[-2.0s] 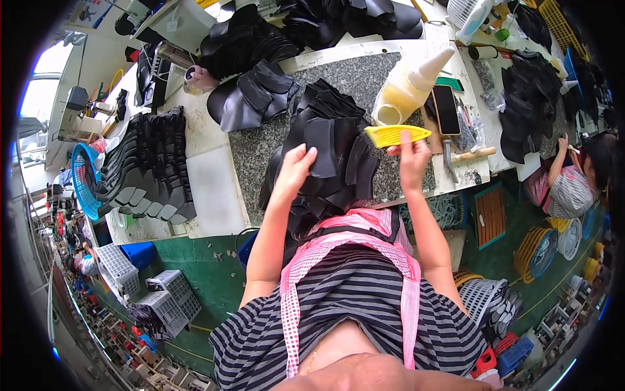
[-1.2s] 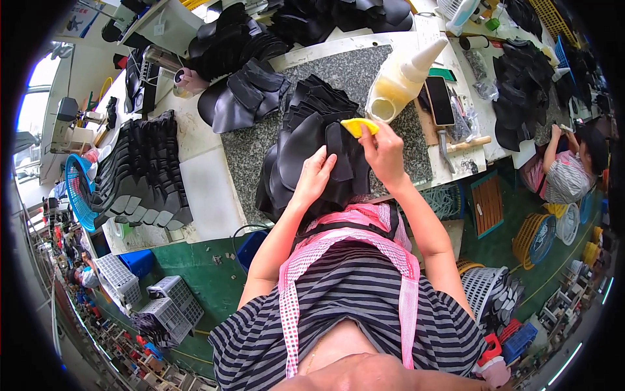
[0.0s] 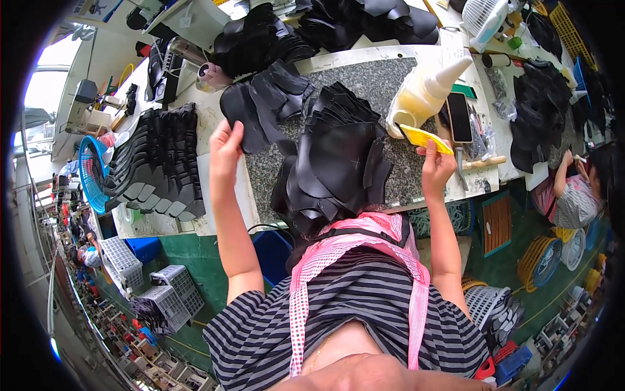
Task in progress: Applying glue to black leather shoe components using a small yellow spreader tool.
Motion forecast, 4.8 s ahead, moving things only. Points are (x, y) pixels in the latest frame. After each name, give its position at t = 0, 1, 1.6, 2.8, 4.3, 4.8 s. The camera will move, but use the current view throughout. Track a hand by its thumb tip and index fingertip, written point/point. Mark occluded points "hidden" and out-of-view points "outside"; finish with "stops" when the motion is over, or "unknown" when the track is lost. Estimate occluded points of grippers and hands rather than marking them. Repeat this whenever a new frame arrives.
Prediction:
yellow glue spreader: (425, 139) (398, 136) (386, 175) (387, 170) (411, 125) (383, 117)
black leather shoe piece: (249, 117) (263, 95) (263, 95) (263, 95) hidden hidden
black leather shoe piece: (337, 152) (357, 148) (352, 148) (348, 145) (244, 105) (244, 105)
black leather shoe piece: hidden hidden hidden hidden (329, 149) (333, 134)
left hand: (243, 119)/(250, 114) (363, 148)/(367, 144) (359, 148)/(364, 144) (352, 146)/(357, 143) (314, 133)/(297, 127) (329, 130)/(334, 129)
right hand: (430, 139)/(426, 139) (402, 138)/(401, 136) (396, 178)/(390, 168) (391, 171)/(388, 164) (418, 125)/(417, 121) (388, 113)/(385, 117)

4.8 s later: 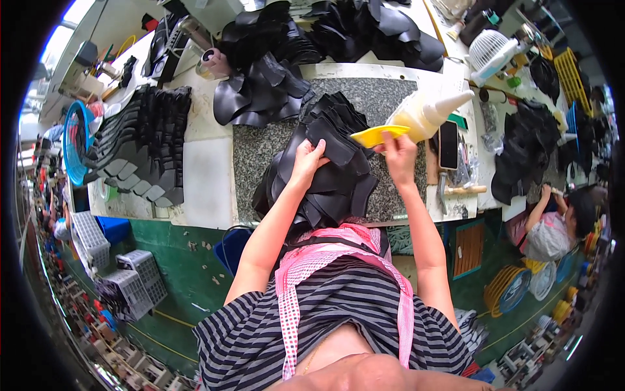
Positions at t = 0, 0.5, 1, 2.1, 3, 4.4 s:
yellow glue spreader: (380, 135) (362, 134) (342, 124) (357, 109) (338, 116) (345, 115)
left hand: (324, 138)/(328, 138) (325, 137)/(332, 137) (327, 138)/(332, 139) (302, 134)/(308, 136) (331, 140)/(331, 134) (330, 139)/(331, 139)
right hand: (386, 132)/(382, 136) (362, 133)/(355, 126) (348, 121)/(341, 115) (361, 110)/(356, 104) (345, 116)/(339, 111) (345, 116)/(341, 110)

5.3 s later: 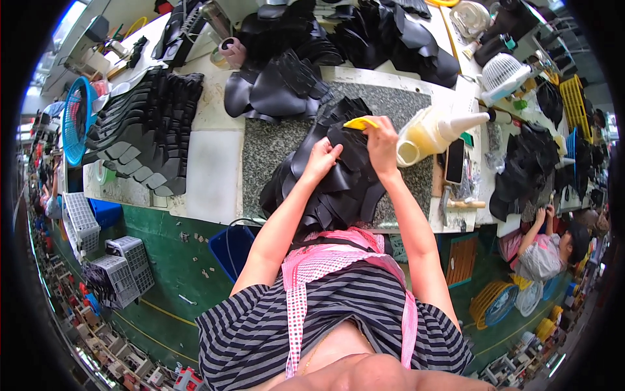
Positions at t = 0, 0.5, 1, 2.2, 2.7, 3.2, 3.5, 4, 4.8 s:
yellow glue spreader: (361, 123) (438, 164) (422, 154) (423, 155) (423, 155) (423, 155) (423, 155) (423, 155) (418, 153)
black leather shoe piece: (344, 152) (254, 104) (282, 107) hidden hidden hidden hidden hidden hidden
small stack of black leather pieces: (280, 88) (280, 88) (280, 88) (285, 96) (331, 102) (353, 90) (350, 87) (357, 93) (357, 93)
large stack of black leather pieces: (326, 171) (326, 171) (326, 171) (324, 191) (334, 193) (330, 180) (327, 180) (326, 181) (341, 186)
left hand: (342, 146)/(342, 145) (249, 94)/(249, 90) (241, 113)/(215, 118) (273, 113)/(259, 99) (322, 121)/(313, 103) (324, 97)/(309, 92) (288, 88)/(281, 76) (317, 119)/(307, 112) (357, 165)/(356, 168)
right hand: (370, 129)/(366, 121) (443, 165)/(441, 164) (431, 149)/(422, 160) (346, 134)/(347, 147) (378, 148)/(374, 149) (373, 148)/(370, 145) (362, 149)/(365, 143) (380, 159)/(382, 147) (420, 157)/(423, 153)

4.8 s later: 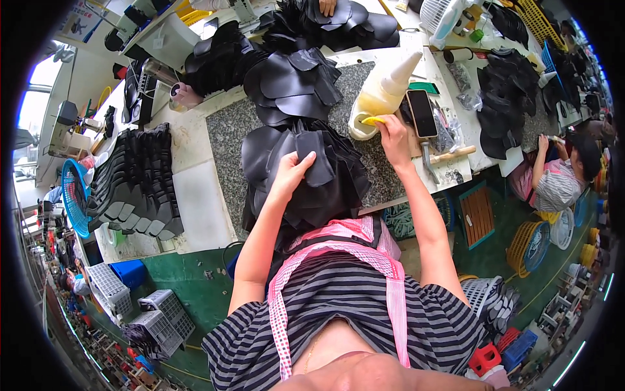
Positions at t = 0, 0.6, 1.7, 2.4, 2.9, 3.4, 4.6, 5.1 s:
yellow glue spreader: (374, 120) (345, 127) (376, 173) (360, 155) (393, 132) (394, 130) (385, 158) (382, 168)
black leather shoe piece: (311, 161) (319, 156) (323, 152) (311, 150) (276, 66) (284, 80) stops
black leather shoe piece: hidden hidden hidden hidden hidden (290, 152) (330, 153) (331, 152)
left hand: (314, 154)/(317, 158) (324, 153)/(330, 153) (323, 150)/(329, 150) (309, 149)/(316, 147) (263, 81)/(260, 77) (293, 158)/(293, 160) (337, 158)/(341, 155) (333, 157)/(337, 152)
right hand: (378, 123)/(380, 119) (348, 127)/(350, 129) (381, 173)/(374, 168) (366, 153)/(366, 151) (397, 133)/(395, 133) (396, 126)/(393, 129) (385, 157)/(381, 155) (383, 169)/(381, 166)

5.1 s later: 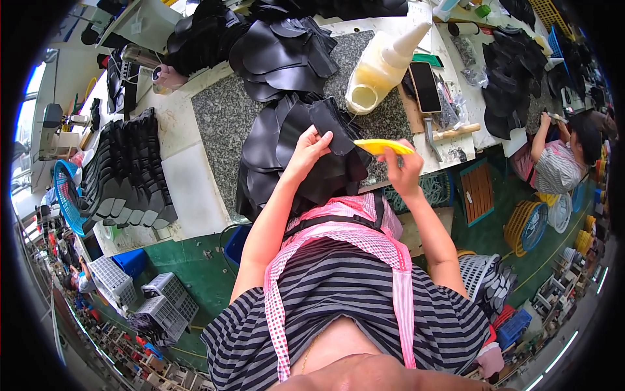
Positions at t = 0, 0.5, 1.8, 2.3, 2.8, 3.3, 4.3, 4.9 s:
yellow glue spreader: (384, 147) (387, 154) (370, 98) (357, 119) (355, 114) (368, 151) (360, 130) (411, 113)
black leather shoe piece: (328, 128) (326, 128) (199, 81) stops
black leather shoe piece: hidden hidden (293, 133) (322, 131) (325, 131) (326, 131) (327, 128) (242, 119)
left hand: (330, 132)/(334, 127) (329, 132)/(333, 125) (285, 121)/(268, 116) (329, 133)/(328, 139) (329, 131)/(331, 132) (326, 126)/(334, 127) (328, 126)/(336, 123) (236, 111)/(240, 106)
right hand: (385, 146)/(383, 144) (392, 153)/(386, 148) (377, 100)/(376, 96) (365, 112)/(363, 113) (359, 115)/(358, 113) (374, 149)/(367, 142) (363, 133)/(363, 128) (412, 112)/(409, 112)

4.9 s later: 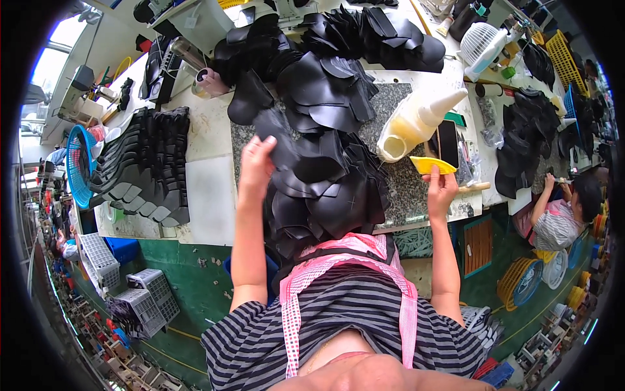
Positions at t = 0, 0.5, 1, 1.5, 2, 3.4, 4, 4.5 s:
yellow glue spreader: (433, 166) (401, 147) (389, 171) (393, 163) (399, 197) (432, 178) stops
black leather shoe piece: (283, 145) (282, 110) (282, 110) (282, 110) (282, 110) hidden (281, 109) (314, 94)
black leather shoe piece: hidden (324, 161) (354, 173) (356, 174) (358, 170) (305, 100) (328, 91) hidden
left hand: (278, 136)/(283, 132) (322, 144)/(309, 138) (358, 172)/(362, 168) (361, 174)/(365, 166) (361, 169)/(365, 159) (300, 96)/(304, 84) (277, 120)/(275, 113) (297, 99)/(290, 88)
right hand: (434, 166)/(431, 166) (408, 150)/(408, 146) (398, 165)/(395, 165) (398, 162)/(397, 163) (406, 195)/(401, 189) (433, 179)/(431, 179) (434, 173)/(432, 175) (439, 176)/(434, 178)

